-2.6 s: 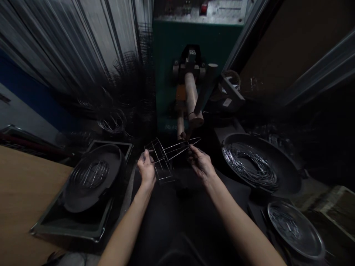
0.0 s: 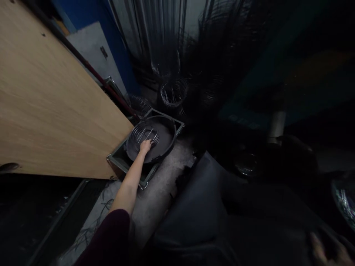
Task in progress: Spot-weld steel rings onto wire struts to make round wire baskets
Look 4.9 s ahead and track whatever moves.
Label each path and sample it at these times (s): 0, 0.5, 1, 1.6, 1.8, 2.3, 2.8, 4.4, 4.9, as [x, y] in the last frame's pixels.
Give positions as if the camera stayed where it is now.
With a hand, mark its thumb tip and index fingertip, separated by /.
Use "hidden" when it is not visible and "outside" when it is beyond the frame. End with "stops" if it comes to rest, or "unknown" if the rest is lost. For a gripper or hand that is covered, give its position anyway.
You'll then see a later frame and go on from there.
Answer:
round wire basket: [148, 137] [156, 120] [253, 201] [272, 207] [272, 207] [272, 207] [270, 202] [271, 156] [303, 166]
bent wire handle: hidden hidden hidden hidden outside outside [324, 179] [304, 146] hidden
left hand: [154, 139]/[152, 139] [140, 116]/[146, 121] [259, 208]/[251, 176] [266, 194]/[257, 165] outside outside [271, 206]/[272, 175] [306, 156]/[301, 136] unknown

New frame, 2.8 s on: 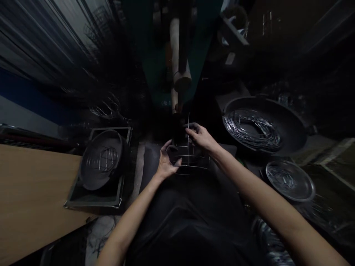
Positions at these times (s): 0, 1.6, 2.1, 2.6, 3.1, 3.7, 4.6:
round wire basket: [187, 157] [173, 128] [179, 127] [189, 125] [189, 125] [180, 127] [173, 125]
bent wire handle: [189, 129] [179, 114] hidden hidden hidden hidden hidden
bent wire handle: hidden hidden hidden hidden [239, 108] [192, 101] [188, 117]
left hand: [181, 161]/[170, 142] [173, 122]/[168, 111] unknown
right hand: [184, 127]/[185, 125] [178, 93]/[176, 96] [262, 130]/[264, 129] unknown

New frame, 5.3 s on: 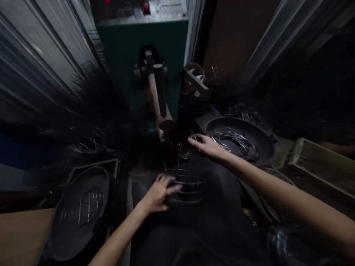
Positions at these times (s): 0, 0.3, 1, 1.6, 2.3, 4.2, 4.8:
round wire basket: [185, 188] [202, 216] [191, 204] [188, 204] [186, 200] [165, 156] [164, 154]
bent wire handle: [192, 140] [191, 170] [189, 163] [189, 162] [189, 165] [176, 139] [175, 140]
left hand: [173, 199]/[179, 181] [168, 187]/[160, 164] [194, 171]/[195, 171] [195, 162]/[196, 166] [179, 213]/[182, 194] [154, 155]/[148, 147] [153, 153]/[141, 142]
right hand: [186, 140]/[190, 142] [218, 181]/[209, 175] [178, 153]/[175, 148] [192, 191]/[188, 193] [185, 185]/[187, 184] [161, 129]/[168, 130] [161, 128]/[166, 129]

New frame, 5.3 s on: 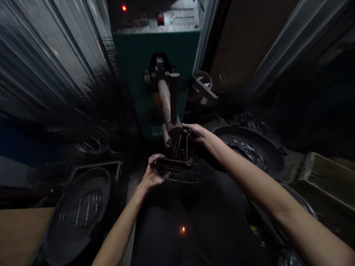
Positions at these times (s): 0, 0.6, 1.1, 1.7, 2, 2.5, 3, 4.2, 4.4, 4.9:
round wire basket: [177, 169] [193, 185] outside outside [199, 249] [196, 241] [189, 237] [197, 235] [198, 225] [171, 191]
bent wire handle: [189, 155] [202, 171] [190, 176] [182, 172] [175, 154] [173, 149] [172, 147] [183, 151] [189, 149] [195, 147]
left hand: [167, 174]/[162, 156] [190, 183]/[192, 189] [178, 178]/[178, 180] [175, 177]/[176, 172] [166, 159]/[167, 157] [165, 153]/[167, 151] [162, 153]/[161, 154] [161, 159]/[162, 158] [143, 181]/[149, 177] [152, 186]/[152, 189]

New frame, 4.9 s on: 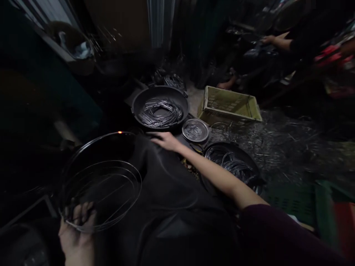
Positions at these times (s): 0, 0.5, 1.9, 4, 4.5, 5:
round wire basket: [103, 192] hidden [34, 206] [84, 183] [90, 181] [96, 179]
bent wire handle: [108, 134] hidden [54, 166] [84, 146] [93, 142] [102, 138]
right hand: [154, 139]/[150, 136] [196, 136]/[194, 134] [48, 172]/[66, 166] [100, 194]/[100, 188] [184, 128]/[185, 126] [192, 133]/[193, 134]

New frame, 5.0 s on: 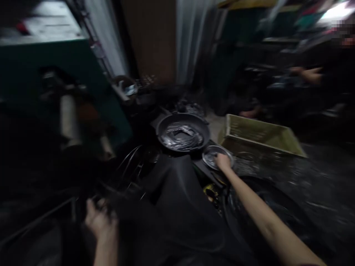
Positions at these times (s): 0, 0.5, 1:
round wire basket: [122, 188] [101, 199] [87, 200]
bent wire handle: [133, 153] [118, 165] [107, 168]
left hand: [90, 203]/[96, 205] [68, 213]/[80, 210] [59, 208]/[74, 207]
right hand: [214, 158]/[215, 160] [151, 165]/[155, 164] [100, 175]/[110, 173]

